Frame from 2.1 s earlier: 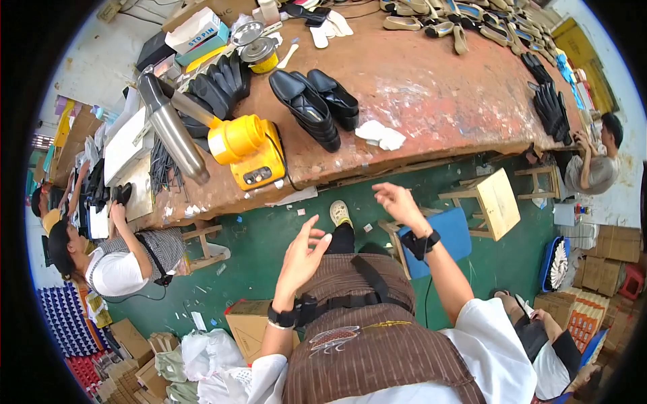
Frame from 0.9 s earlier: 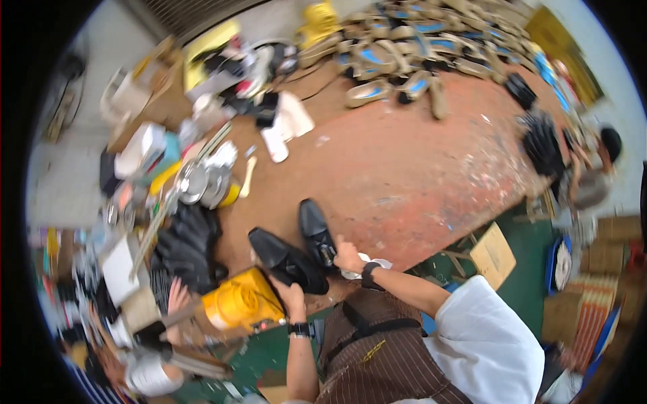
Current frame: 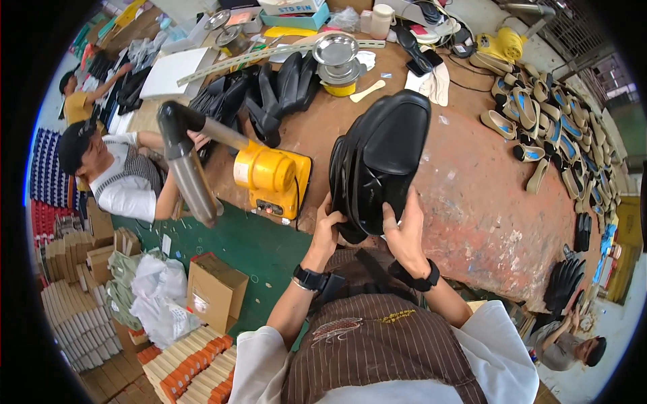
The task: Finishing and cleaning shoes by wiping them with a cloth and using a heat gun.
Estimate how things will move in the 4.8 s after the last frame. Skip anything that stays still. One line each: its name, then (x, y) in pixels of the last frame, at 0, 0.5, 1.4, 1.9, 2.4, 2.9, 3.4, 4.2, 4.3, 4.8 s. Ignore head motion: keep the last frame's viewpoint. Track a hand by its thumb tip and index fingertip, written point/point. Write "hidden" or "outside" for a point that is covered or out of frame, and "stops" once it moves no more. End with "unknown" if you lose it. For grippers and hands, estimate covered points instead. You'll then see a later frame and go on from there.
larger stack of black loafers: (347, 182) (319, 223) (250, 263) (216, 258) (194, 264) (192, 273) (202, 280) (236, 270) (233, 268) (212, 276)
smaller stack of black loafers: (389, 162) (380, 207) (284, 253) (241, 252) (219, 249) (213, 261) (226, 270) (286, 280) (285, 280) (271, 273)
left hand: (342, 218)/(342, 188) (354, 264)/(324, 219) (252, 283)/(259, 265) (221, 281)/(224, 261) (204, 275)/(212, 269) (213, 283)/(231, 282) (216, 285)/(234, 289) (228, 272)/(249, 280) (225, 274)/(246, 283) (213, 285)/(228, 286)
right hand: (388, 208)/(399, 180) (389, 251)/(395, 205) (311, 261)/(309, 251) (281, 258)/(274, 252) (244, 261)/(245, 253) (221, 295)/(227, 271) (230, 301)/(241, 286) (310, 300)/(316, 274) (307, 296)/(316, 274) (296, 291)/(304, 271)

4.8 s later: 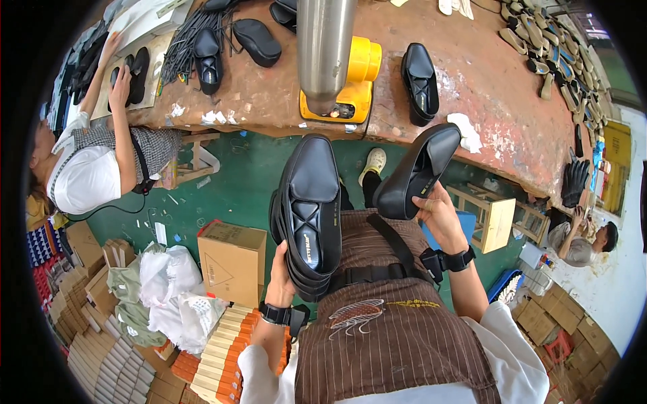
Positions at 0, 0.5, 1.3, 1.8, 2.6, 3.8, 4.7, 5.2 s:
larger stack of black loafers: (306, 214) (318, 210) (297, 206) (310, 196) (325, 208) (316, 199) (330, 202) (317, 200)
smaller stack of black loafers: (417, 172) (424, 171) (353, 173) (453, 159) (453, 173) (453, 166) (475, 182) (472, 184)
left hand: (282, 239)/(300, 233) (291, 236)/(310, 231) (306, 220)/(305, 212) (284, 207)/(317, 207) (303, 228)/(326, 224) (304, 222)/(318, 217) (299, 206)/(336, 203) (287, 212)/(322, 200)
right hand: (416, 198)/(417, 173) (424, 196)/(425, 173) (362, 216)/(354, 181) (460, 177)/(453, 164) (454, 197)/(456, 177) (451, 179)/(432, 166) (478, 194)/(469, 183) (475, 196)/(466, 187)

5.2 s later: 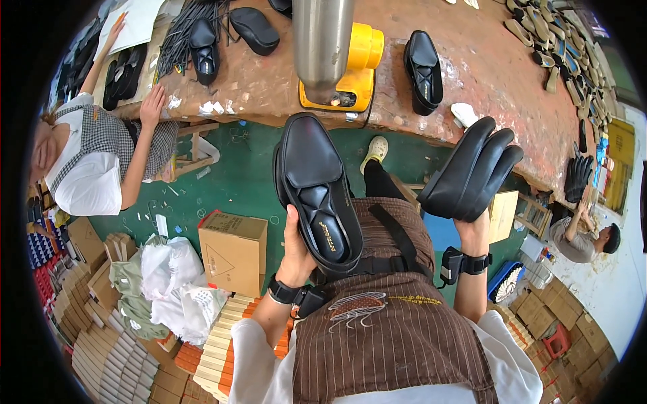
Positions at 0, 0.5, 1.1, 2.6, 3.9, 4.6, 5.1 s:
larger stack of black loafers: (316, 192) (325, 167) (336, 191) (305, 180) hidden (392, 212) (386, 218)
smaller stack of black loafers: (475, 176) (475, 177) (465, 163) (480, 177) (458, 72) (482, 78) (487, 86)
left hand: (286, 205)/(322, 192) (277, 162)/(326, 149) (306, 190)/(338, 186) (265, 175)/(329, 169) (369, 239)/(370, 243) (407, 214)/(392, 216) (401, 215)/(388, 221)
right hand: (478, 189)/(469, 179) (476, 192)/(468, 181) (466, 181)/(457, 170) (476, 198)/(465, 184) (467, 132)/(458, 120) (497, 109)/(483, 100) (499, 101)/(484, 92)

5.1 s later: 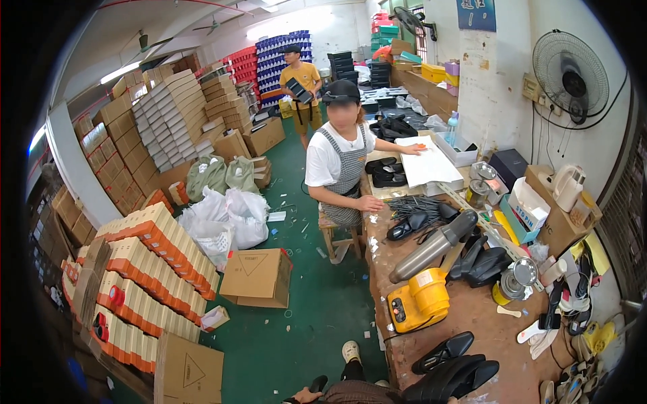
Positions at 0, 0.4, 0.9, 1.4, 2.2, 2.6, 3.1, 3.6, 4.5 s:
larger stack of black loafers: (317, 385) (323, 386) (322, 390) (321, 397) outside outside (414, 369) (433, 350) (436, 345)
smaller stack of black loafers: (460, 379) (440, 375) hidden hidden hidden hidden (467, 369) (471, 370) (482, 396)
left hand: (323, 393)/(313, 389) (329, 395)/(314, 391) (330, 397)/(315, 395) (329, 402)/(315, 402) outside outside (387, 373)/(392, 362) (412, 374)/(419, 366) (430, 349)/(429, 347)
right hand: (455, 391)/(454, 383) (432, 363)/(427, 356) (407, 349)/(399, 344) (384, 347)/(375, 343) (339, 355)/(330, 355) (344, 357)/(334, 356) (431, 399)/(439, 382) (447, 403)/(463, 384) outside

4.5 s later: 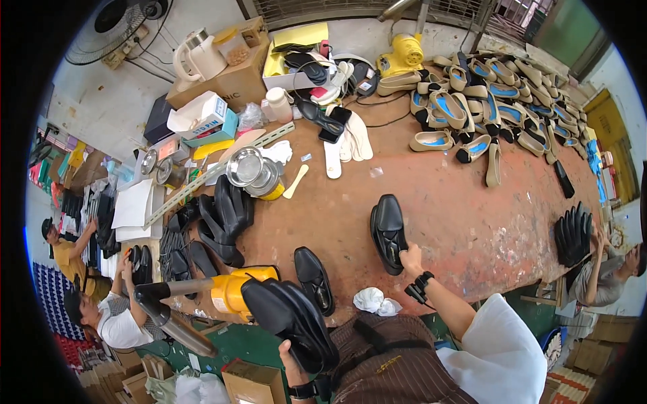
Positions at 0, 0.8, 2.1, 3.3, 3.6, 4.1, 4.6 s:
larger stack of black loafers: (289, 321) (308, 327) (308, 340) (324, 367) (352, 378) (365, 370) (355, 392)
white wiping cloth: (376, 301) (355, 263) outside (310, 353) (339, 383) outside (344, 379)
left hand: (287, 341)/(294, 321) (301, 338)/(321, 325) (320, 360)/(328, 349) (337, 386)/(294, 379) (364, 389)/(329, 376) (298, 384)/(349, 373) (311, 384)/(347, 369)
right hand: (406, 254)/(405, 241) (369, 268)/(357, 251) (360, 381)/(337, 396) (339, 345)/(315, 347) (359, 369)/(345, 373) outside (376, 363)/(355, 370)

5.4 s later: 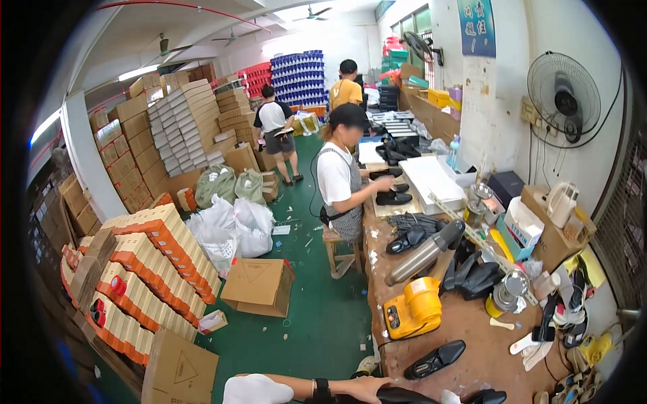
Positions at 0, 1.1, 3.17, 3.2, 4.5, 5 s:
larger stack of black loafers: (402, 396) (413, 387) (386, 391) (386, 392) (474, 233) (461, 259)
smaller stack of black loafers: (485, 397) (485, 397) (485, 397) (485, 397) (485, 397) outside
white wiping cloth: (450, 398) (431, 403) (421, 398) (412, 399) (499, 274) (499, 274)
left hand: outside/(395, 386) (396, 387)/(399, 393) (379, 377)/(383, 386) (379, 378)/(383, 387) (472, 236)/(467, 230) (468, 258)/(450, 244)
right hand: (454, 402)/(454, 394) (423, 400)/(425, 389) outside outside/(442, 403) (505, 396)/(508, 394) outside

